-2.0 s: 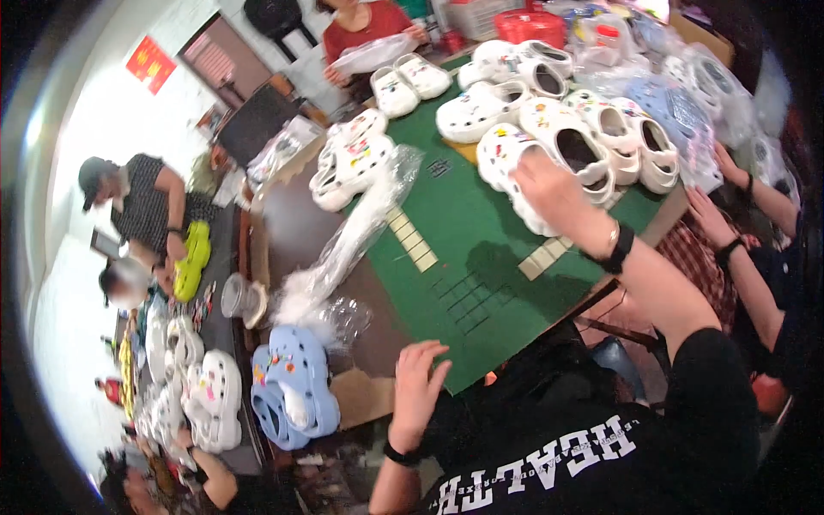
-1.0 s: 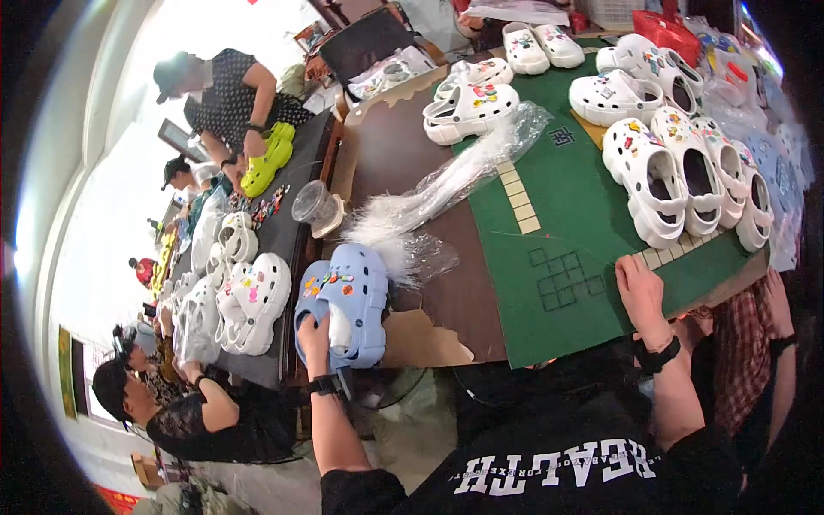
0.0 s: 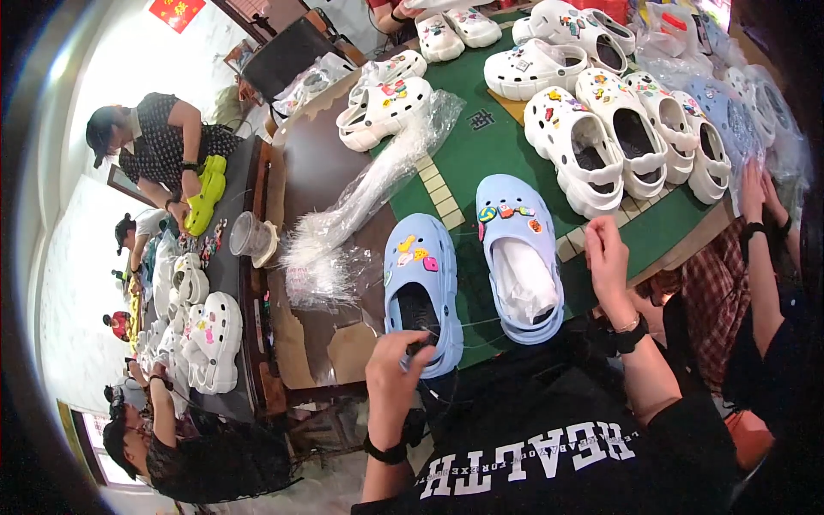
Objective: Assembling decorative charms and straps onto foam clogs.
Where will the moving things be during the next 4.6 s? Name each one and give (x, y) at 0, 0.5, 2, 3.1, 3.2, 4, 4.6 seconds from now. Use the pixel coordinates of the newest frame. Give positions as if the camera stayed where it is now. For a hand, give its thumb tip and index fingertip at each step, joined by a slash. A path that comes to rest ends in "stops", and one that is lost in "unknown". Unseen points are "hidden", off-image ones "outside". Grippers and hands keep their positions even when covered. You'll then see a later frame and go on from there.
light blue clog with paper stuffing: (520, 257) (520, 257) (520, 257) (501, 266) (499, 264) (495, 269) (482, 263)
thin clear plastic loop fastener: (470, 323) (436, 325) (418, 348) (427, 330) (426, 328) hidden hidden
left hand: (430, 348)/(421, 337) (453, 350)/(445, 341) (419, 357)/(409, 343) (447, 342)/(454, 343) (447, 341)/(454, 339) (463, 337)/(456, 325) (447, 340)/(437, 323)
right hand: (589, 229)/(591, 230) (587, 234)/(587, 232) (528, 223)/(522, 213) (488, 315)/(487, 316) (486, 315)/(485, 316) (493, 333)/(489, 328) (485, 333)/(489, 327)

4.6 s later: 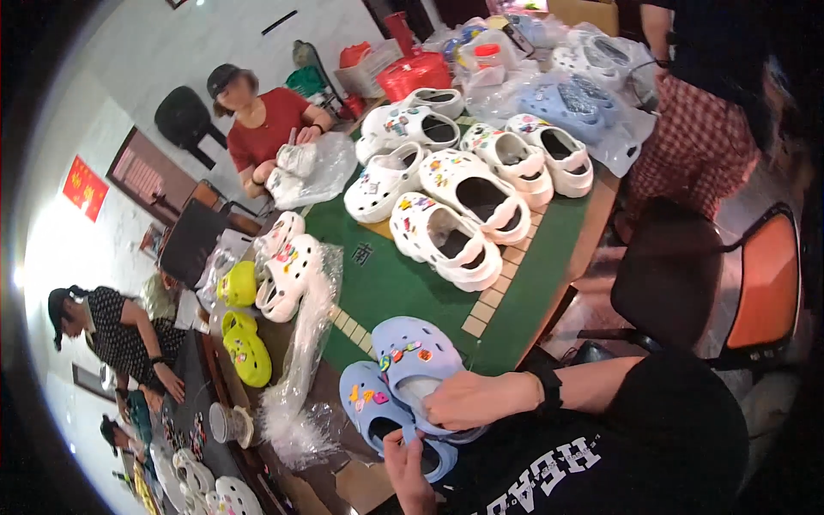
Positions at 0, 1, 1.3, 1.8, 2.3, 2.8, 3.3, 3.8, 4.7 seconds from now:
left hand: (420, 442)/(406, 434) (425, 445)/(398, 431) (426, 445)/(397, 429) (431, 443)/(403, 433) (402, 455)/(403, 449) (390, 477)/(387, 469) (419, 488)/(422, 483) (378, 493)/(385, 501) (372, 452)/(383, 449)
right hand: (445, 423)/(447, 417) (435, 432)/(433, 422) (431, 431)/(434, 422) (439, 426)/(437, 420) (443, 428)/(431, 423) (442, 428)/(432, 424) (443, 428)/(435, 423) (446, 421)/(437, 417) (473, 374)/(464, 371)

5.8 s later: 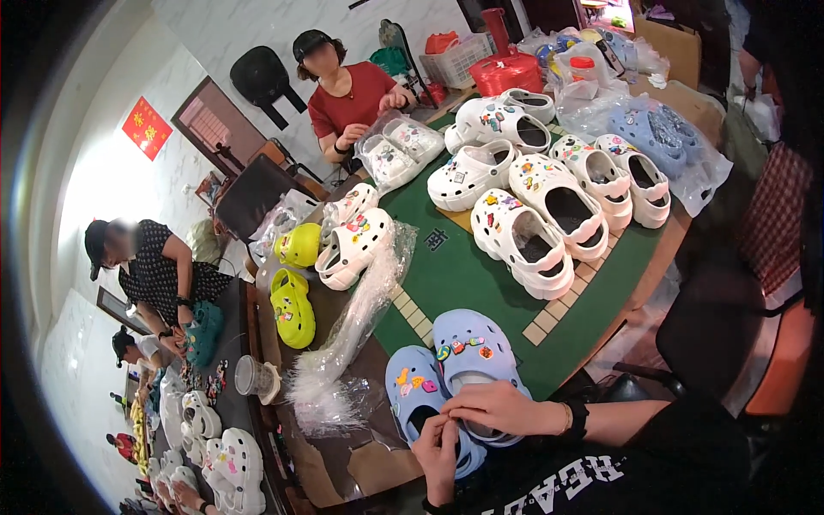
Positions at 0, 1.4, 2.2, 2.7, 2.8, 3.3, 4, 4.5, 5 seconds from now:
thin clear plastic loop fastener: (448, 416) (450, 410) (464, 409) stops
left hand: (448, 422)/(449, 419) (450, 421)/(445, 418) (466, 414)/(458, 410) stops
right hand: (455, 417)/(449, 408) (456, 410)/(446, 407) (469, 410)/(468, 403) stops

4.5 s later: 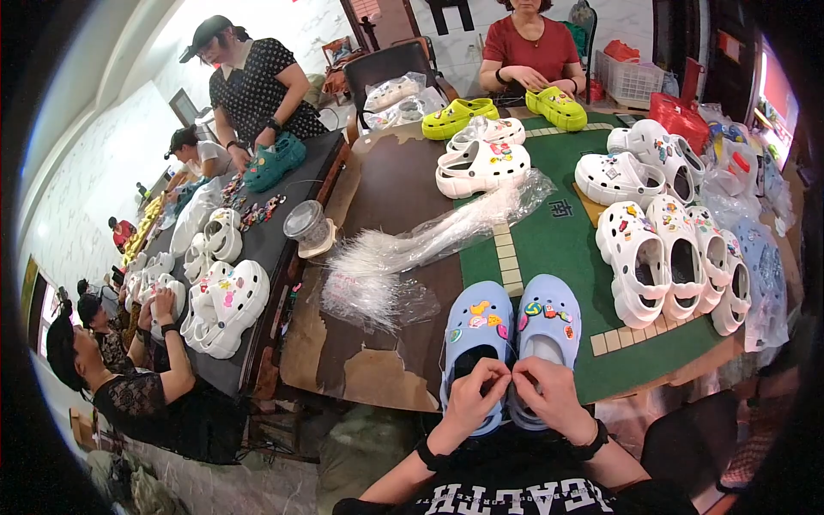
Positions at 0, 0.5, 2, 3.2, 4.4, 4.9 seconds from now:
left hand: (506, 377)/(501, 369) (506, 378)/(501, 370) (506, 377)/(502, 369) (497, 374)/(496, 352) (440, 395)/(444, 383) (442, 396)/(444, 385)
right hand: (517, 380)/(518, 373) (517, 378)/(518, 371) (517, 375)/(520, 368) (703, 269)/(696, 258) (590, 274)/(584, 270) (593, 282)/(587, 274)

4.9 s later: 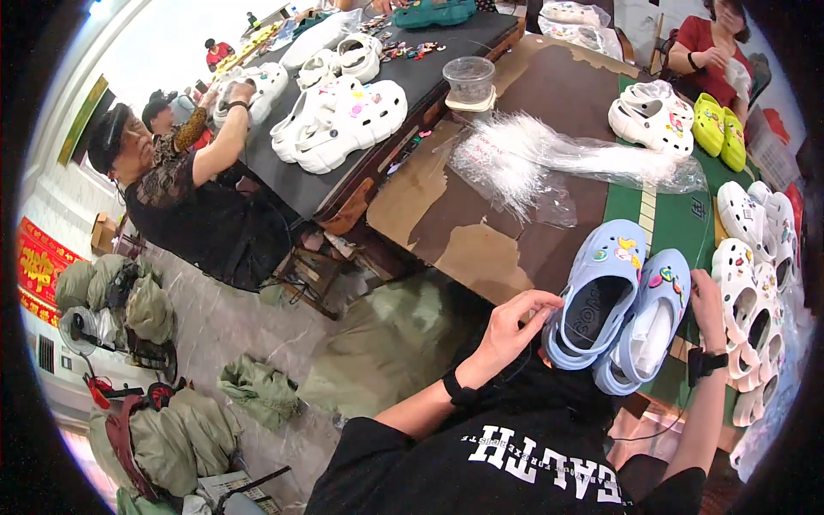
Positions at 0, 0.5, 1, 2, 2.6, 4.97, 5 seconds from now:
left hand: (547, 311)/(556, 301) (504, 284)/(504, 264) (338, 313)/(334, 309) (360, 308)/(361, 297) (423, 274)/(429, 272) (548, 433)/(564, 417) (544, 426)/(557, 409)
right hand: (692, 290)/(692, 280) (691, 288)/(691, 279) (691, 288)/(691, 279) (714, 311)/(717, 307) (554, 496)/(541, 496) (637, 449)/(644, 432) (644, 441)/(651, 422)

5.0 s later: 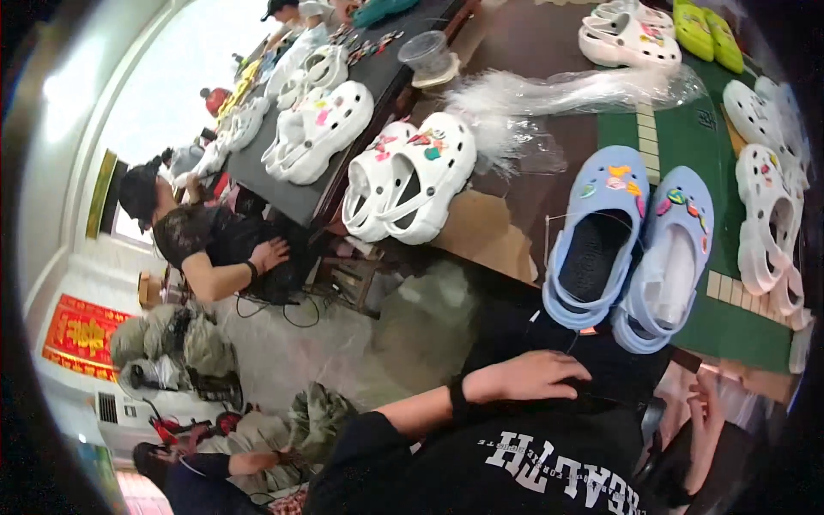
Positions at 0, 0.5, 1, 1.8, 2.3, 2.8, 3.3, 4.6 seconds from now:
light blue clog with paper stuffing: (668, 259) (668, 259) (659, 238) stops
left hand: (571, 397)/(587, 376) (569, 312)/(554, 243) (579, 305)/(568, 242) (500, 173)/(500, 162) (503, 174)/(502, 171) (536, 244)/(542, 226) (508, 253)/(522, 247) (610, 306)/(611, 272)
right hand: (695, 401)/(701, 378) (704, 300)/(711, 267) (696, 283)/(700, 255) (693, 281)/(695, 261) (688, 284)/(694, 262) (726, 236)/(725, 219) (710, 217)/(711, 200) (716, 242)/(714, 222)

